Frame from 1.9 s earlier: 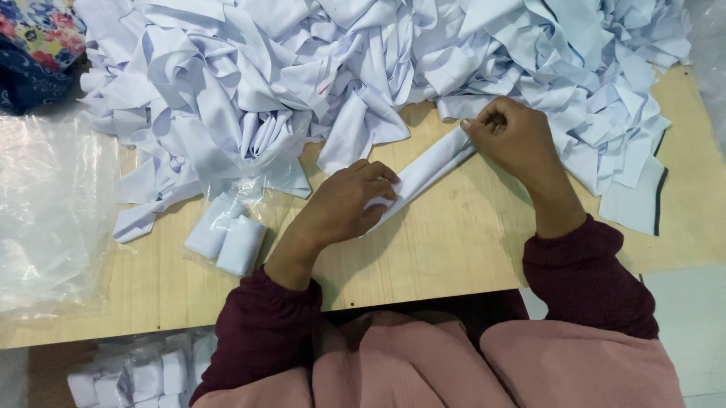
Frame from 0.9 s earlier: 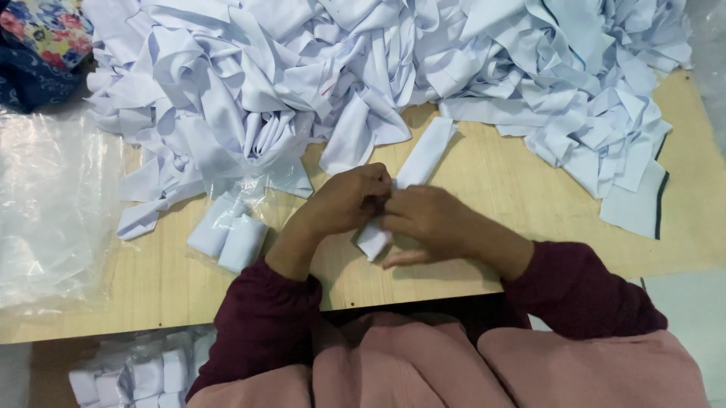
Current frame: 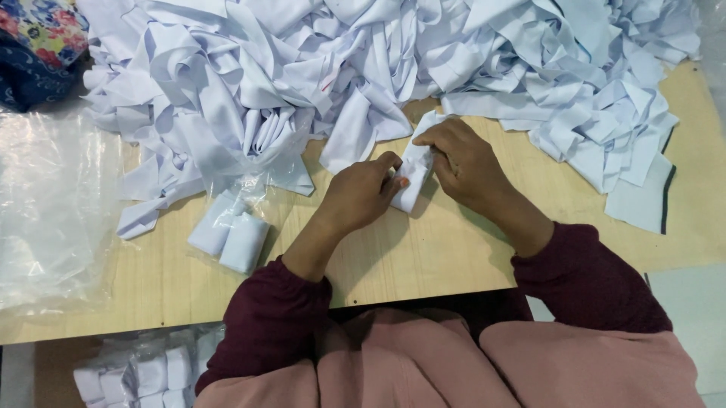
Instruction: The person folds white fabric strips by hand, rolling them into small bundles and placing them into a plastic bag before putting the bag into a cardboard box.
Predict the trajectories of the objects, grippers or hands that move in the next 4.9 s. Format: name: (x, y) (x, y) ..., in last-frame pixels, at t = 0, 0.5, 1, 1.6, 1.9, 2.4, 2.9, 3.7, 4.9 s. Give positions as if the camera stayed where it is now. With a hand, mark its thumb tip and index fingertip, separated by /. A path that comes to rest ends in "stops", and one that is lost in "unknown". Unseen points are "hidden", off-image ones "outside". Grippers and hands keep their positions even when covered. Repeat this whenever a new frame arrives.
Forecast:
white fabric strip: (416, 164) (411, 163) (416, 148) (425, 152) (431, 154) (412, 148) (415, 147) (410, 152) (416, 69)
clear plastic bag with fabric rolls: (234, 224) (234, 224) (234, 224) (234, 224) (234, 224) (234, 224) (234, 224) (234, 224) (353, 181)
left hand: (397, 181)/(398, 172) (388, 175)/(392, 155) (410, 148)/(401, 152) (424, 144)/(407, 141) (431, 173)/(416, 149) (411, 161)/(412, 145) (409, 157)/(414, 146) (386, 163)/(380, 150) (368, 127)/(367, 130)
right hand: (432, 146)/(417, 143) (403, 212)/(410, 190) (422, 130)/(425, 124) (427, 135)/(438, 142) (433, 152)/(438, 122) (419, 156)/(421, 146) (422, 156)/(425, 145) (418, 154)/(419, 139) (418, 70)/(419, 45)

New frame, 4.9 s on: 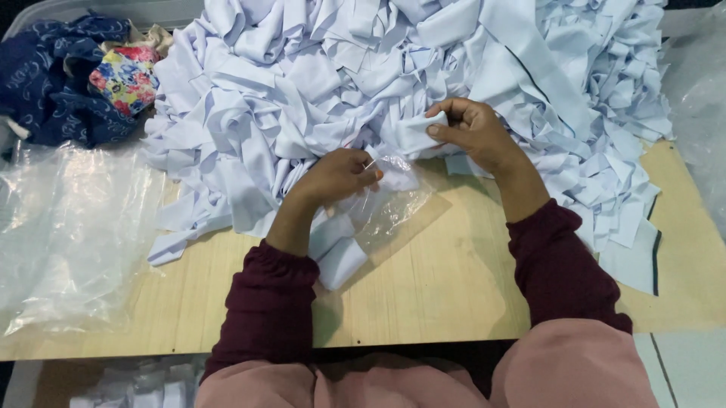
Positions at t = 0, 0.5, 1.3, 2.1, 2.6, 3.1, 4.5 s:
white fabric strip: (422, 134) (421, 133) (397, 167) (384, 200) (379, 213) (378, 225) (365, 234)
clear plastic bag with fabric rolls: (363, 224) (359, 220) (356, 219) (355, 226) (352, 231) (355, 235) (326, 242)
left hand: (379, 178)/(378, 180) (378, 174)/(375, 165) (383, 166)/(381, 163) (389, 178)/(384, 172) (372, 191)/(372, 176) (363, 182)/(359, 174) (386, 274)/(372, 235)
right hand: (424, 134)/(425, 115) (428, 136)/(427, 119) (407, 169)/(403, 154) (393, 195)/(395, 182) (385, 200)/(389, 197) (394, 211)/(399, 211) (377, 211)/(352, 215)

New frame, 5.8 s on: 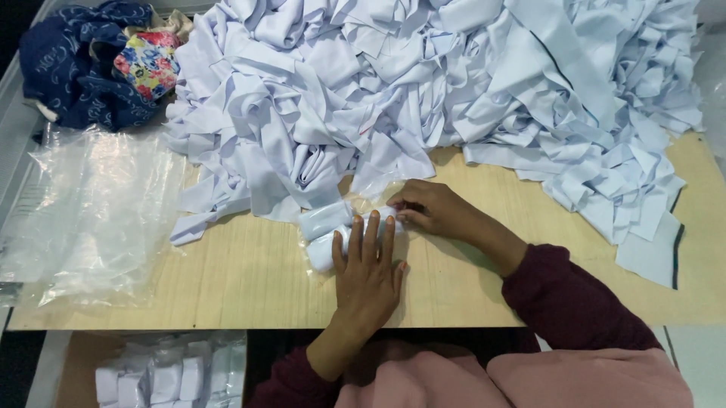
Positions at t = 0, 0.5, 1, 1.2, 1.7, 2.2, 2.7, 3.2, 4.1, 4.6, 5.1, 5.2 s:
white fabric strip: (387, 219) (340, 237) hidden hidden hidden hidden (278, 228) stops
clear plastic bag with fabric rolls: (343, 228) (302, 239) (262, 234) stops
white fabric strip with handwriting: hidden hidden hidden hidden hidden outside (442, 177) (424, 157) (450, 139) (433, 182) (457, 142) (475, 127)
plain white fabric strip: hidden hidden hidden hidden hidden hidden hidden hidden (449, 186) (391, 237) (486, 201) (486, 201)
left hand: (405, 261)/(390, 219) (343, 265)/(339, 232) (420, 39)/(426, 42) outside outside outside (413, 193)/(423, 191) (404, 175)/(402, 142) (366, 180)/(361, 183) (338, 218)/(332, 192) (317, 189)/(320, 183) (324, 181)/(321, 179)
right hand: (396, 216)/(392, 206) (346, 228)/(341, 222) (485, 18)/(487, 18) outside outside (512, 4)/outside (466, 171)/(458, 167) (454, 181)/(448, 166) (506, 151)/(502, 123) (497, 192)/(509, 158) (547, 141)/(539, 126) (582, 117)/(573, 113)

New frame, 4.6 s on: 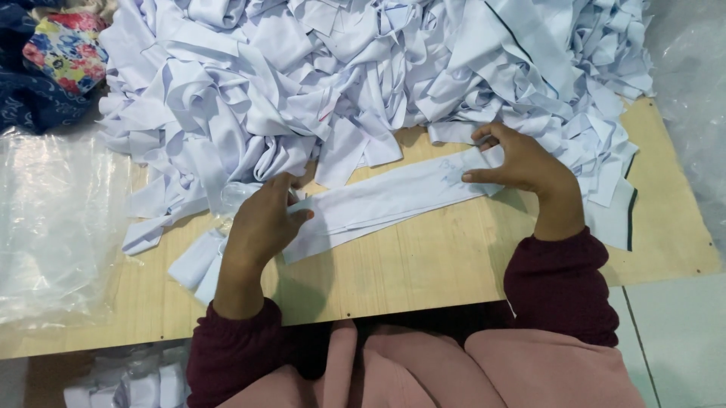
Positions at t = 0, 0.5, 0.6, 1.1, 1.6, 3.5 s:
white fabric strip with handwriting: (391, 193) (405, 170) (419, 161) (541, 148) (563, 156) (563, 156)
plain white fabric strip: (363, 230) (453, 189) (453, 189) (453, 189) (415, 185) (488, 214)
left hand: (307, 216)/(298, 189) (281, 191)/(284, 184) (287, 182)/(284, 180) (327, 189)/(319, 168) (308, 187)/(295, 191) (299, 201)/(296, 194)
right hand: (463, 178)/(473, 142) (508, 126)/(499, 111) (539, 100)/(531, 97) (666, 103)/outside (488, 164)/(489, 161) (654, 92)/(657, 84)

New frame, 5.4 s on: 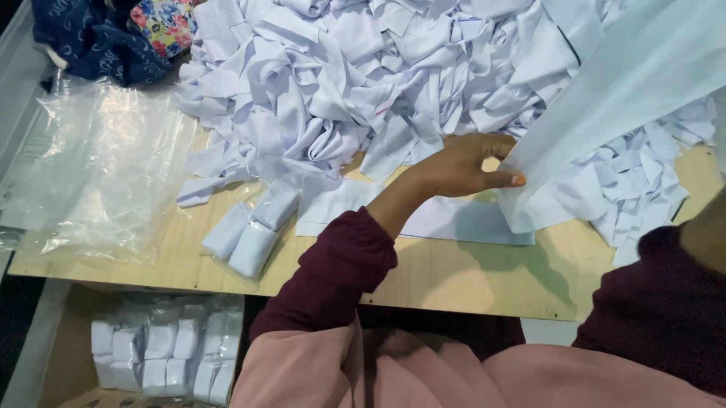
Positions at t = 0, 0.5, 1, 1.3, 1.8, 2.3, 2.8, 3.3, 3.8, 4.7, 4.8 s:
white fabric strip with handwriting: (618, 96) (574, 119) (445, 142) (343, 185) (329, 199) (408, 216) (417, 205) (415, 205) (409, 210) (426, 204) (425, 205)
left hand: (530, 177)/(527, 166) (423, 189)/(437, 164) (174, 138)/(171, 139) (131, 154)/(129, 161) (133, 143)/(150, 130) (364, 175)/(364, 166) (333, 203)/(324, 196) (319, 188)/(313, 189) (308, 193)/(304, 171) (319, 200)/(313, 185) (318, 197)/(315, 191)

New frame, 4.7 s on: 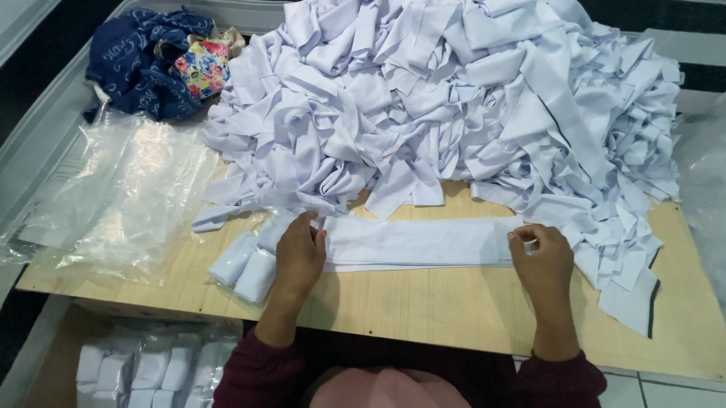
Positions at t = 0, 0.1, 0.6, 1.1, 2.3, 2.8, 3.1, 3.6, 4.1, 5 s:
white fabric strip with handwriting: (417, 240) (417, 240) (420, 241) (423, 244) (420, 242) (421, 241) (417, 242) (447, 245) (404, 244) (412, 242)
plain white fabric strip: (397, 267) (397, 267) (397, 267) (397, 267) (397, 267) (397, 267) (397, 267) (427, 276) (407, 276) (406, 274)
left hand: (321, 232)/(316, 218) (321, 230)/(318, 224) (335, 239)/(330, 228) (340, 235)/(327, 221) (334, 240)/(321, 214) (335, 233)/(325, 213) (337, 234)/(329, 211) (371, 245)/(360, 215) (373, 223)/(358, 213) (368, 230)/(363, 208)
right hand: (510, 239)/(516, 236) (487, 240)/(498, 238) (506, 234)/(511, 230) (504, 243)/(510, 230) (506, 250)/(510, 249) (516, 242)/(536, 238) (509, 246)/(524, 241) (535, 238)/(533, 223) (431, 215)/(431, 204) (447, 239)/(459, 224)

